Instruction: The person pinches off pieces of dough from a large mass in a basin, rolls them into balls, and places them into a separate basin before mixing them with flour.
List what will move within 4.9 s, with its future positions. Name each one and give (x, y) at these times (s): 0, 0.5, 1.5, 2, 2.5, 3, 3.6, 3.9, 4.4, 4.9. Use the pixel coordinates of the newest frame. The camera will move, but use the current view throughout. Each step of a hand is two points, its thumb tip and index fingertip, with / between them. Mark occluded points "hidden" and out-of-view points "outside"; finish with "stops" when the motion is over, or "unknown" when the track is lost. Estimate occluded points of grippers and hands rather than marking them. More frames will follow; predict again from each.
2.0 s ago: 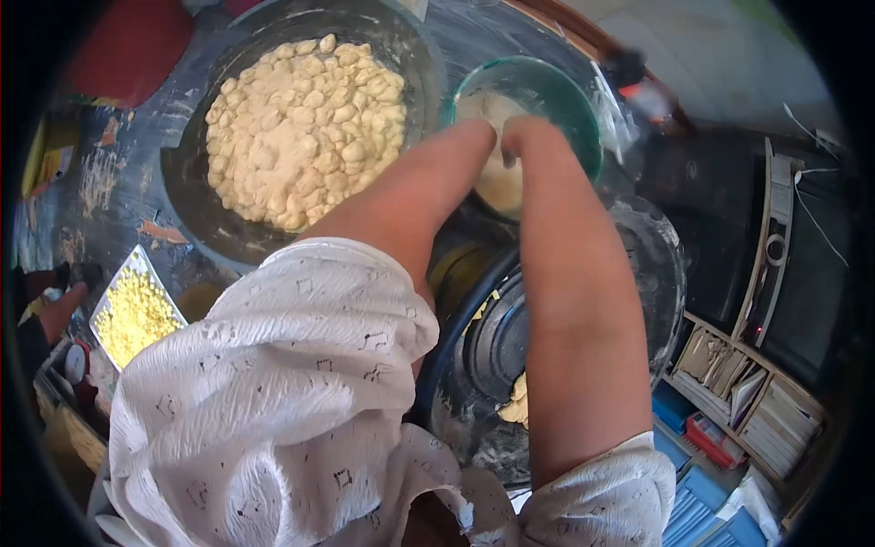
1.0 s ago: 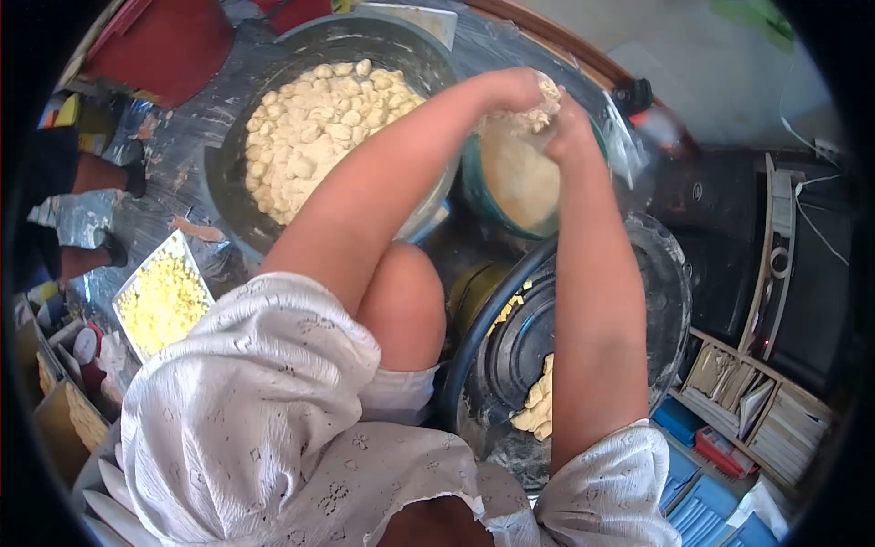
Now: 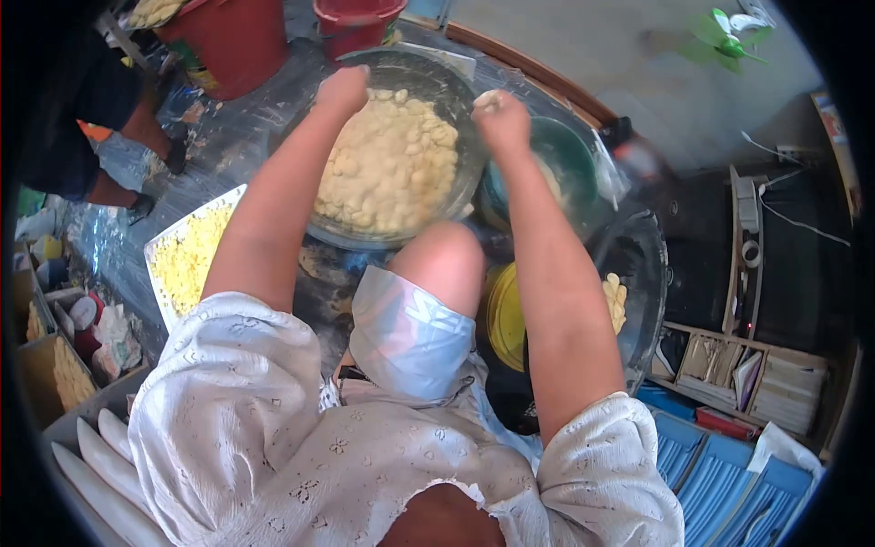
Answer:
large black basin: (618, 308) (583, 378) (580, 340) (617, 367) (572, 358) (559, 312) (560, 307) stops
pile of dough pieces: (614, 301) (602, 331) (583, 370) (618, 395) (592, 370) (579, 323) (574, 319) stops
small yellow cube: hidden hidden hidden hidden hidden hidden hidden hidden (630, 395) (604, 385)
left hand: (372, 90)/(370, 69) (562, 293)/(570, 269) (577, 319)/(577, 296) (628, 342)/(629, 331) (541, 324)/(571, 296) (574, 328)/(573, 304) (563, 323)/(566, 305) stops
right hand: (468, 117)/(484, 90) (610, 324)/(616, 324) (560, 402)/(545, 406) (610, 418)/(606, 412) (580, 411)/(585, 404) (512, 408)/(514, 409) (542, 406)/(540, 406) (492, 387)/(495, 386) (632, 399)/(634, 396) (596, 371)/(599, 374)

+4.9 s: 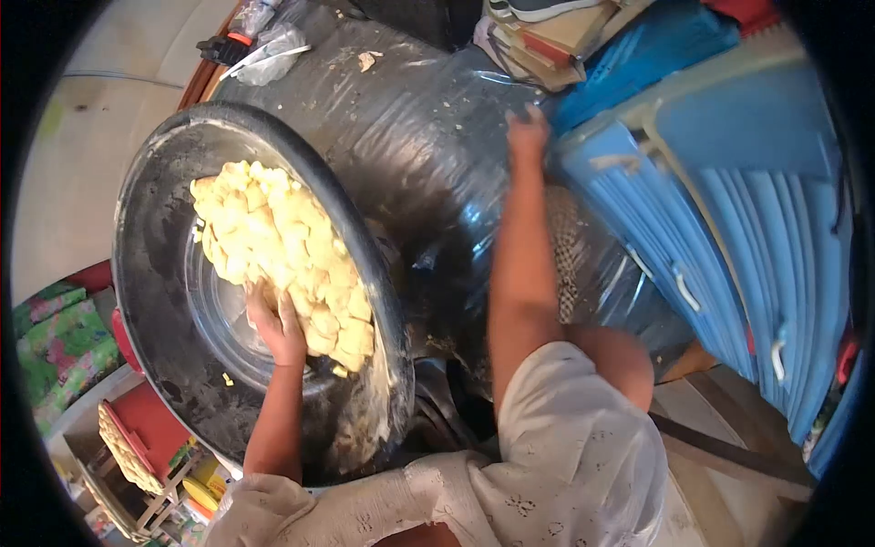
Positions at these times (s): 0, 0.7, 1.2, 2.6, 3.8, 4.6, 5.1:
large black basin: (260, 290) (259, 275) (265, 281) (271, 337) stops
pile of dough pieces: (284, 257) (274, 247) (272, 242) (268, 315) stops
small yellow cube: (521, 129) (541, 114) (487, 84) hidden (268, 425) (267, 528) (265, 542)
small dough ball: hidden hidden hidden hidden (247, 476) outside outside
left hand: (283, 294)/(258, 280) (283, 290)/(262, 278) (283, 288)/(261, 273) (311, 393)/(306, 381) (271, 368)/(272, 343) (261, 511)/(251, 490) (265, 535)/(254, 513)
right hand: (511, 113)/(526, 105) (533, 112)/(541, 109) (486, 87)/(489, 70) (313, 372)/(304, 356) (277, 440)/(264, 410) (272, 533)/(264, 524) (273, 545)/(264, 541)

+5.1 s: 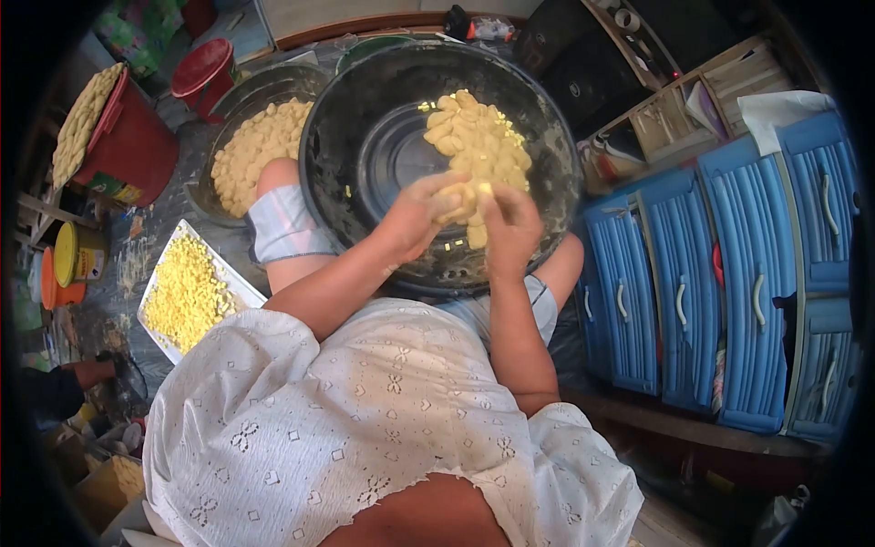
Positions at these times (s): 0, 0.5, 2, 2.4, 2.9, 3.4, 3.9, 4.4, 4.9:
small dough ball: (455, 201) (449, 201) (402, 229) (402, 239) stops
small dough ball: hidden hidden hidden (402, 194) (402, 180) (415, 199) (411, 233) stops
left hand: (459, 194)/(468, 179) (439, 183)/(452, 165) (403, 218)/(404, 203) (405, 186)/(412, 180) (399, 176)/(406, 169) (424, 199)/(418, 177) (419, 237)/(417, 215) (409, 196)/(412, 187) (402, 223)/(402, 206)
right hand: (482, 197)/(489, 186) (434, 219)/(436, 195) (481, 203)/(489, 187) (440, 208)/(439, 204) (411, 185)/(416, 179) (412, 196)/(426, 188) (474, 213)/(487, 195) (433, 185)/(430, 171) (422, 213)/(421, 199)

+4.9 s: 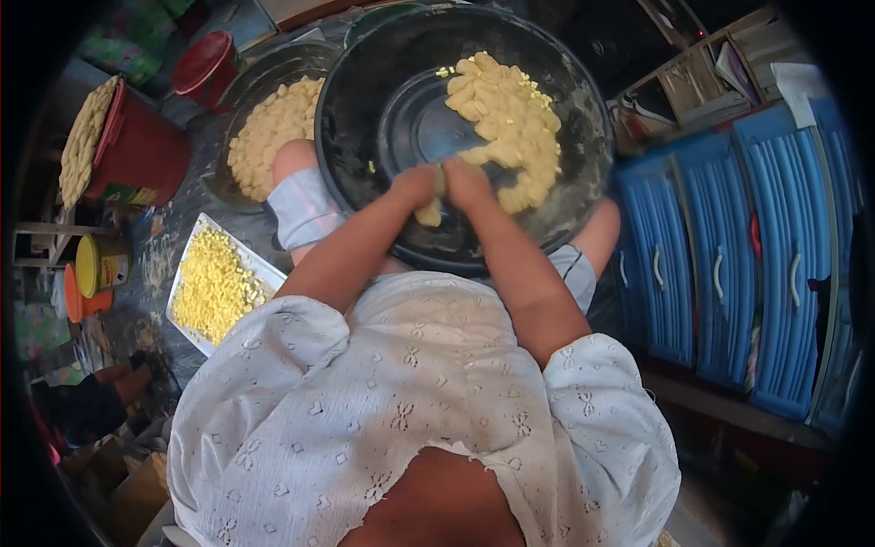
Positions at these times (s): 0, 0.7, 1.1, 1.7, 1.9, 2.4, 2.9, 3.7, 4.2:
small dough ball: (439, 179) (393, 137) (396, 145) (417, 166) (443, 163) (402, 186) (402, 186) (402, 186) hidden
small dough ball: hidden hidden hidden hidden hidden hidden hidden (518, 135) (494, 134)
left hand: (430, 193)/(428, 176) (396, 142)/(393, 128) (387, 135)/(396, 129) (418, 143)/(433, 137) (435, 142)/(433, 135) (373, 154)/(373, 151) (497, 170)/(503, 158) (514, 135)/(514, 121) (501, 117)/(506, 119)
right hand: (450, 182)/(448, 167) (464, 157)/(452, 144) (426, 149)/(430, 141) (419, 169)/(421, 154) (436, 163)/(439, 153) (470, 225)/(467, 211) (543, 158)/(545, 149) (542, 138)/(549, 131) (496, 151)/(499, 129)

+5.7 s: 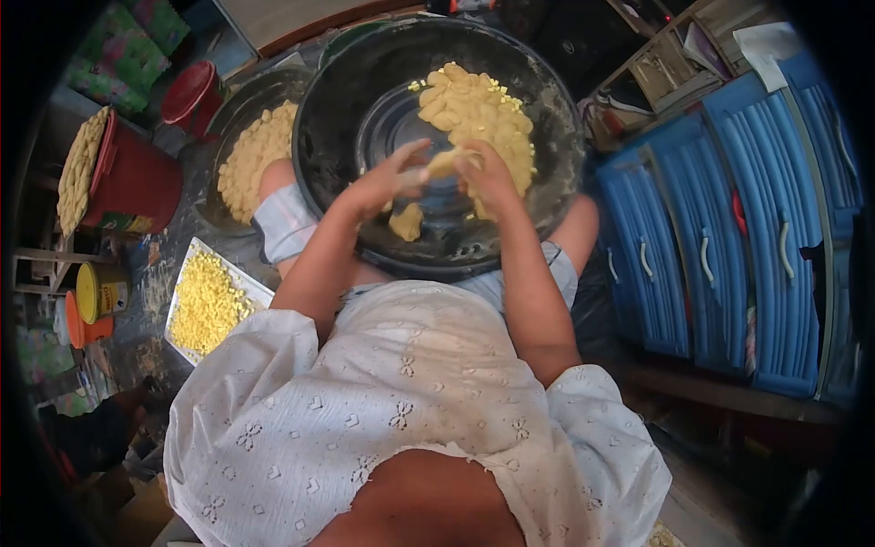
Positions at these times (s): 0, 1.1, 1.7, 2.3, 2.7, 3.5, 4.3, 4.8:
small dough ball: (443, 163) (411, 169) (415, 191) (423, 208) (439, 223) stops
small dough ball: hidden hidden hidden (440, 175) (405, 166) (403, 164) (427, 197) (415, 189)
left hand: (431, 173)/(435, 155) (410, 165)/(421, 155) (419, 159)/(403, 134) (431, 205)/(420, 195) (413, 171)/(418, 168) (402, 156)/(415, 153) (430, 187)/(423, 188) (503, 209)/(503, 186)
right hand: (455, 160)/(458, 150) (425, 169)/(424, 158) (405, 196)/(417, 181) (439, 182)/(443, 166) (482, 157)/(485, 147) (411, 167)/(413, 157) (459, 133)/(462, 131) (521, 136)/(520, 129)

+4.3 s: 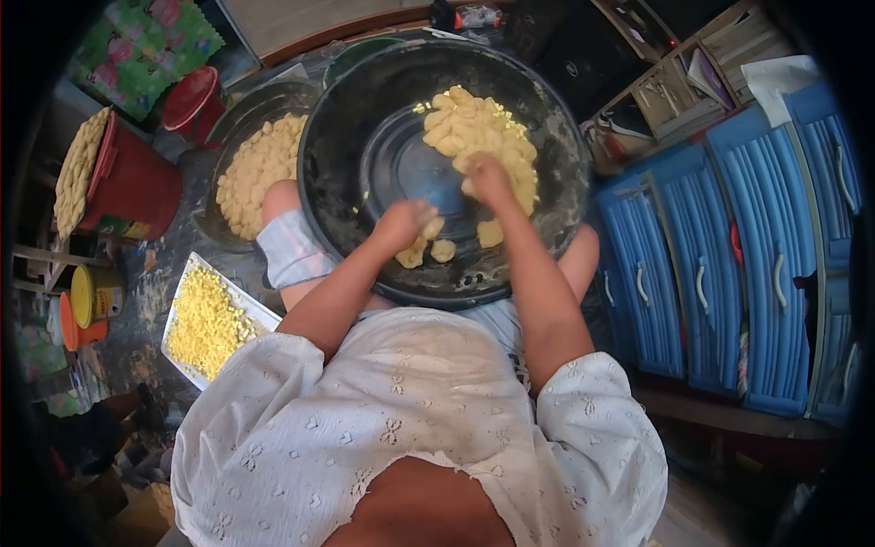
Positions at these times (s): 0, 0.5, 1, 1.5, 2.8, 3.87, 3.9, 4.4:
clump of dough: hidden hidden hidden hidden (487, 202) (495, 182) (496, 181) (408, 180)
left hand: (435, 215)/(428, 215) (505, 237)/(506, 214) (504, 154)/(506, 165) (480, 152)/(483, 172) (481, 207)/(482, 195) (488, 181)/(485, 171) (489, 181)/(486, 169) (412, 172)/(414, 164)
right hand: (466, 161)/(468, 159) (525, 163)/(524, 157) (531, 171)/(537, 161) (469, 203)/(468, 196) (525, 195)/(523, 193) (508, 191)/(524, 169) (519, 184)/(537, 165) (489, 188)/(491, 172)

